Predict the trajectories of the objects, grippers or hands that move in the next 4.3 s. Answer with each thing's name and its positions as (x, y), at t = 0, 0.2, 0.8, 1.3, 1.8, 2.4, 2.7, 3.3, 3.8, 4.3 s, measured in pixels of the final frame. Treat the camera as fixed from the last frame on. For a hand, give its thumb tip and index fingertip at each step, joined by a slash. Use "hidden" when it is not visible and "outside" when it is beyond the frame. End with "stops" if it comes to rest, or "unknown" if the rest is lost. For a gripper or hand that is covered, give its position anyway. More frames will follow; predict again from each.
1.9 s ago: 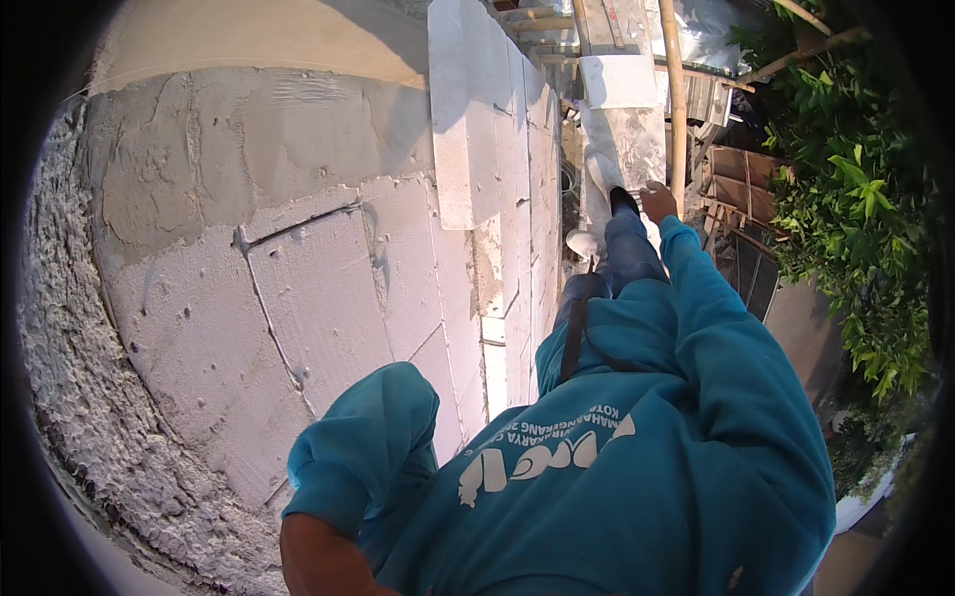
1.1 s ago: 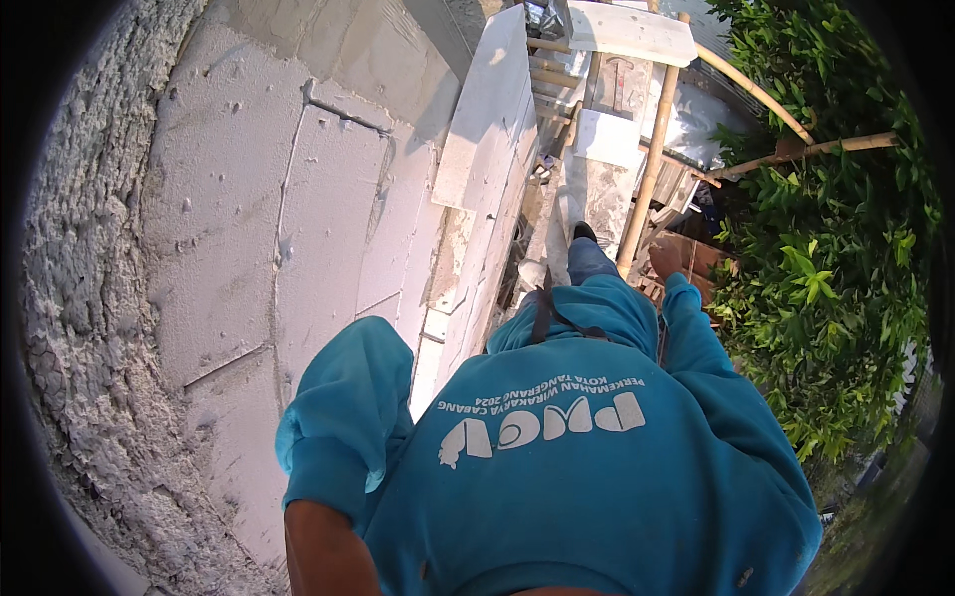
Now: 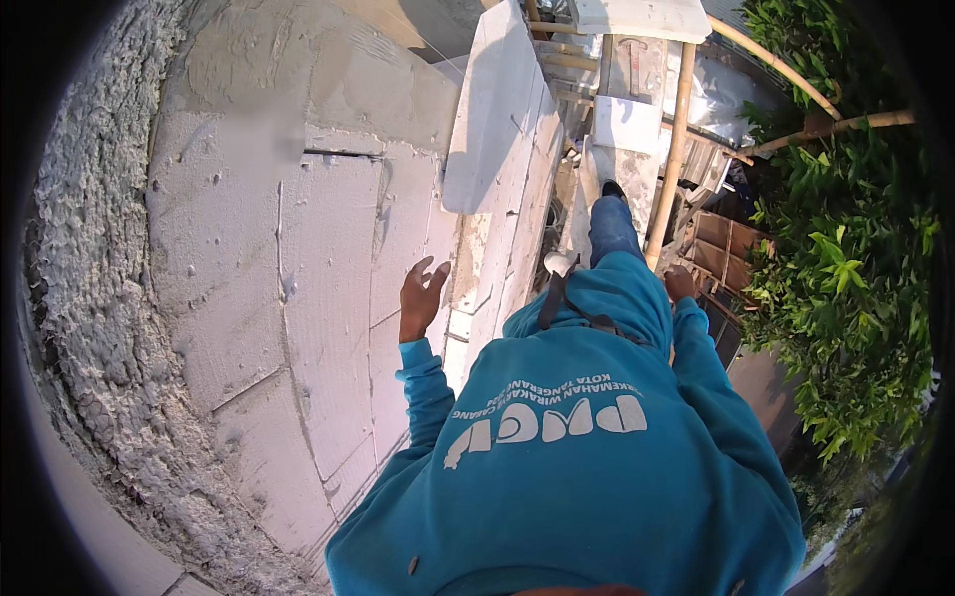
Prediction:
long white concrete block with an angled end: (491, 112) (491, 112) (491, 112) (481, 109) (483, 111) (500, 111) (498, 84) (510, 88) (519, 97) (513, 102)
left hand: (447, 268)/(430, 262) (456, 243)/(426, 240) (475, 225)/(429, 222) (467, 250)/(426, 250) (472, 245)/(436, 243) (476, 251)/(436, 251) (485, 256)/(442, 254) (492, 267)/(468, 266) (500, 260)/(473, 250) (486, 256)/(458, 255)
right hand: (663, 272)/(666, 266) (656, 253)/(658, 248) (581, 133)/(581, 126) (540, 57)/(540, 53) (502, 9)/(504, 19) (523, 10)/(536, 13) (503, 35)/(535, 34) (510, 34)/(541, 37) (524, 35)/(556, 44) (513, 38)/(553, 39)

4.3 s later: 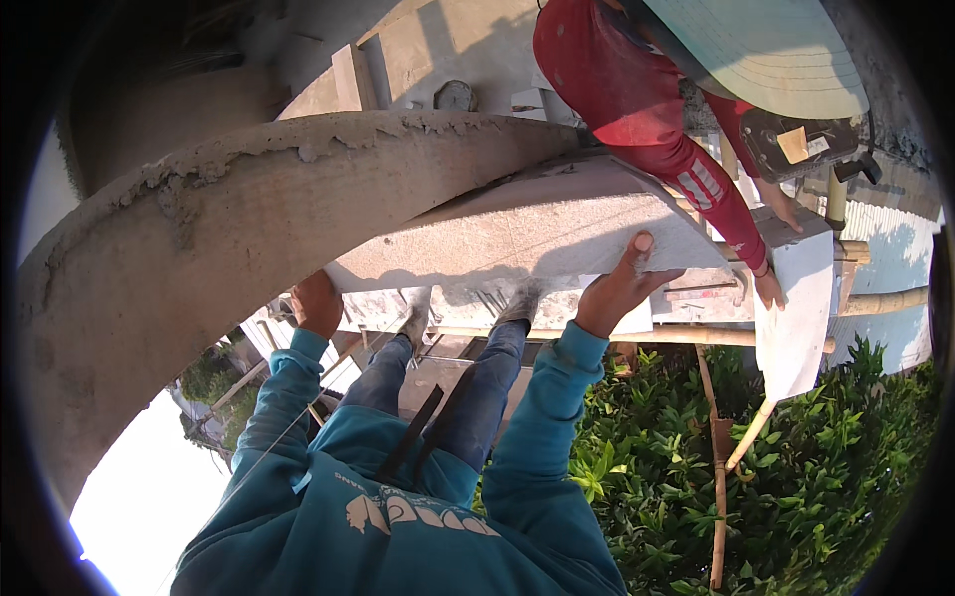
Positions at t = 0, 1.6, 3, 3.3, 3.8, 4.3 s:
long white concrete block with an angled end: (522, 238) (396, 243) (540, 216) (453, 240) (347, 309) (312, 329)
left hand: (330, 289)/(312, 260) (339, 271)/(308, 233) (441, 245)/(412, 181) (397, 259)/(352, 203) (320, 316)/(279, 275) (268, 364)/(241, 324)

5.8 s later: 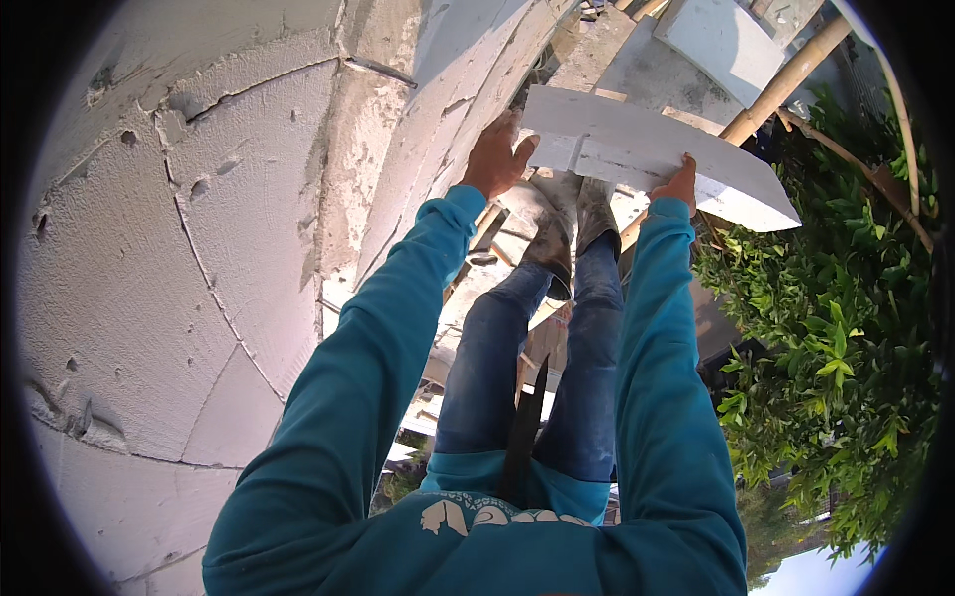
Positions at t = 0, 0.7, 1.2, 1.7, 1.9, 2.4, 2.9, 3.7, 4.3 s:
long white concrete block with an angled end: (649, 149) (658, 119) (660, 117) (666, 210) stops
left hand: (537, 141)/(516, 111) (479, 219)/(471, 213) (475, 297)/(472, 289) (418, 327)/(416, 313) (415, 333)/(413, 315) (475, 363)/(483, 344) (448, 419)/(481, 382) (478, 406)/(489, 392) (488, 404)/(497, 393)
right hand: (688, 154)/(680, 172) (691, 114)/(693, 111) (696, 116)/(697, 137) (611, 142)/(650, 143) (565, 152)/(586, 139) (575, 147)/(588, 129) (498, 85)/(523, 65) (258, 510)/(250, 499) (238, 512)/(229, 512)

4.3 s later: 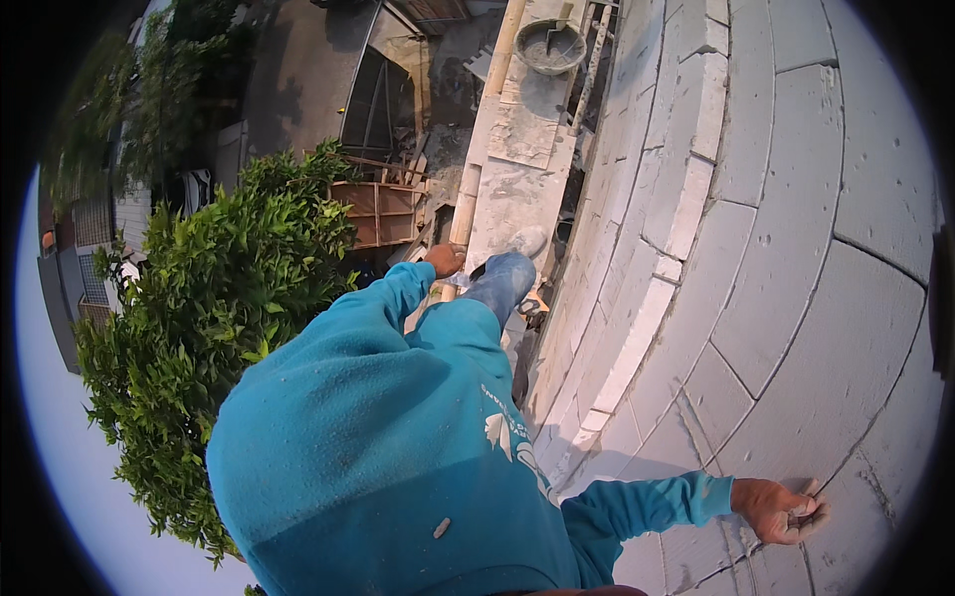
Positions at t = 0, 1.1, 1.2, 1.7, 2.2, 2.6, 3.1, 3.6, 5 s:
round mortar bucket: (549, 46) (549, 46) (549, 46) (549, 46) (549, 46) (549, 46) (563, 47) (535, 71) (407, 218)
wooden-handled trowel: (557, 28) (557, 28) (557, 28) (557, 28) (557, 28) (557, 28) (575, 25) (534, 61) (379, 198)
left hand: (462, 258)/(461, 255) (422, 253)/(423, 260) (431, 246)/(431, 253) (443, 211)/(446, 213) (493, 362)/(501, 362) (524, 376)/(532, 377) (555, 344)/(561, 346) (590, 303)/(595, 303) (660, 401)/(666, 382)
right hand: (819, 500)/(827, 507) (903, 315)/(913, 324) (897, 239)/(908, 244) (696, 67)/(705, 62) (593, 70)/(614, 68) (576, 31)/(610, 36) (578, 27)/(581, 31) (538, 45)/(540, 52) (354, 211)/(366, 206)

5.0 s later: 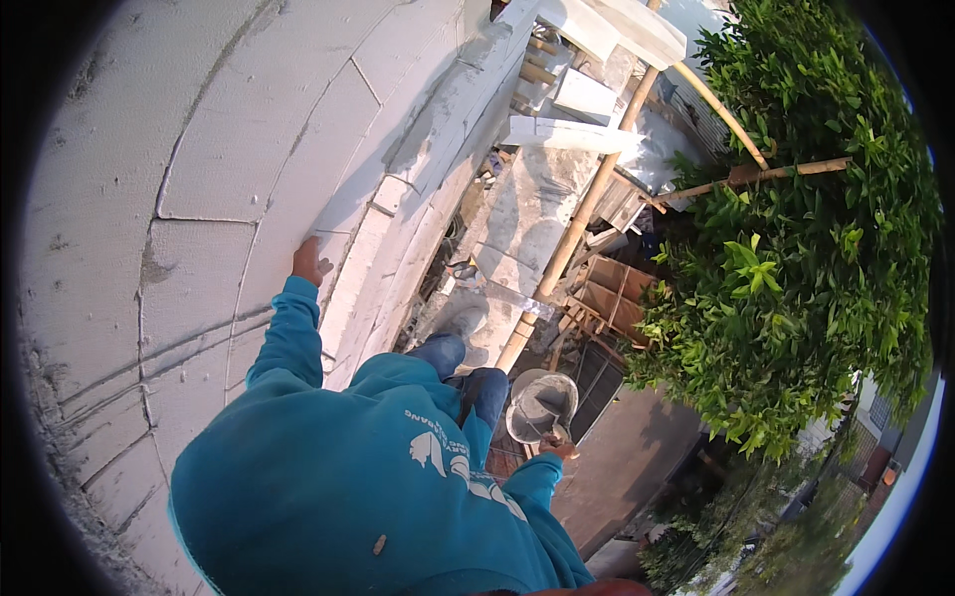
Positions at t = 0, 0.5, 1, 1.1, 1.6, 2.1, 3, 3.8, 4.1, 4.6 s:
round mortar bucket: (540, 407) (559, 355) (569, 281) (571, 261) (553, 179) (549, 178) (539, 164) stops
wooden-handled trowel: (557, 428) (582, 371) (594, 294) (597, 273) (581, 183) (575, 176) (563, 162) stops
left hand: (314, 237)/(313, 239) (311, 237)/(311, 241) (289, 267)/(291, 281) (284, 272)/(289, 286) (280, 287)/(287, 299) (288, 295)/(292, 300) (331, 256)/(322, 248) (484, 392)/(487, 394) (469, 373)/(472, 371) (455, 365)/(459, 364)
right hand: (572, 441)/(562, 438) (599, 374)/(590, 374) (593, 294)/(590, 299) (594, 276)/(592, 280) (581, 196)/(579, 199) (562, 167)/(560, 175) (470, 135)/(475, 108) (397, 284)/(368, 277) (407, 284)/(379, 275) (388, 301)/(351, 281)

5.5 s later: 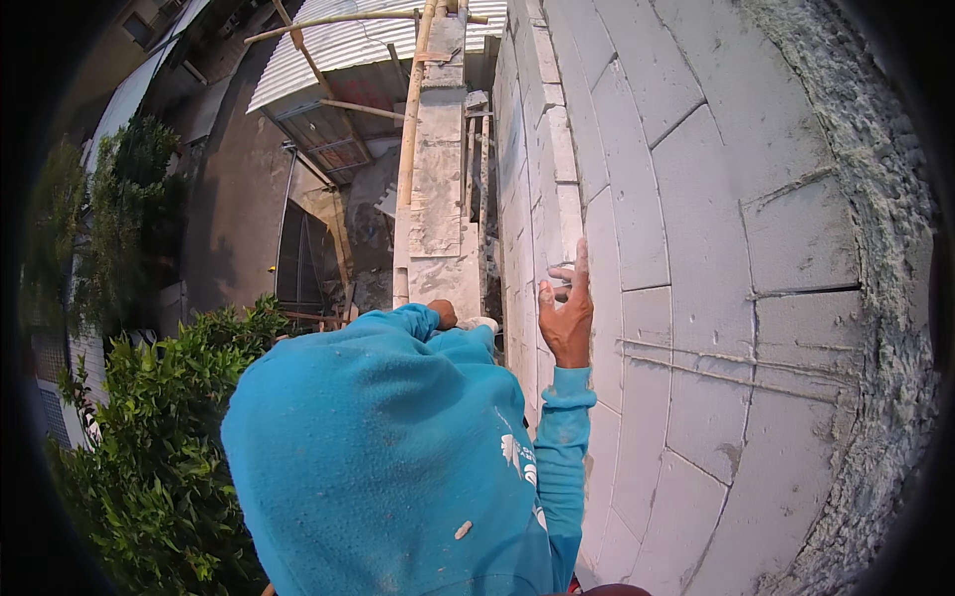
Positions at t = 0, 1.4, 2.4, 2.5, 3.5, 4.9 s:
wooden-handled trowel: (459, 505) (459, 505) (459, 505) (459, 505) (459, 505) (449, 488)
left hand: (446, 325)/(442, 324) (421, 304)/(423, 304) (409, 316)/(418, 314) (407, 308)/(415, 306) (563, 379)/(570, 380) (461, 482)/(465, 476)

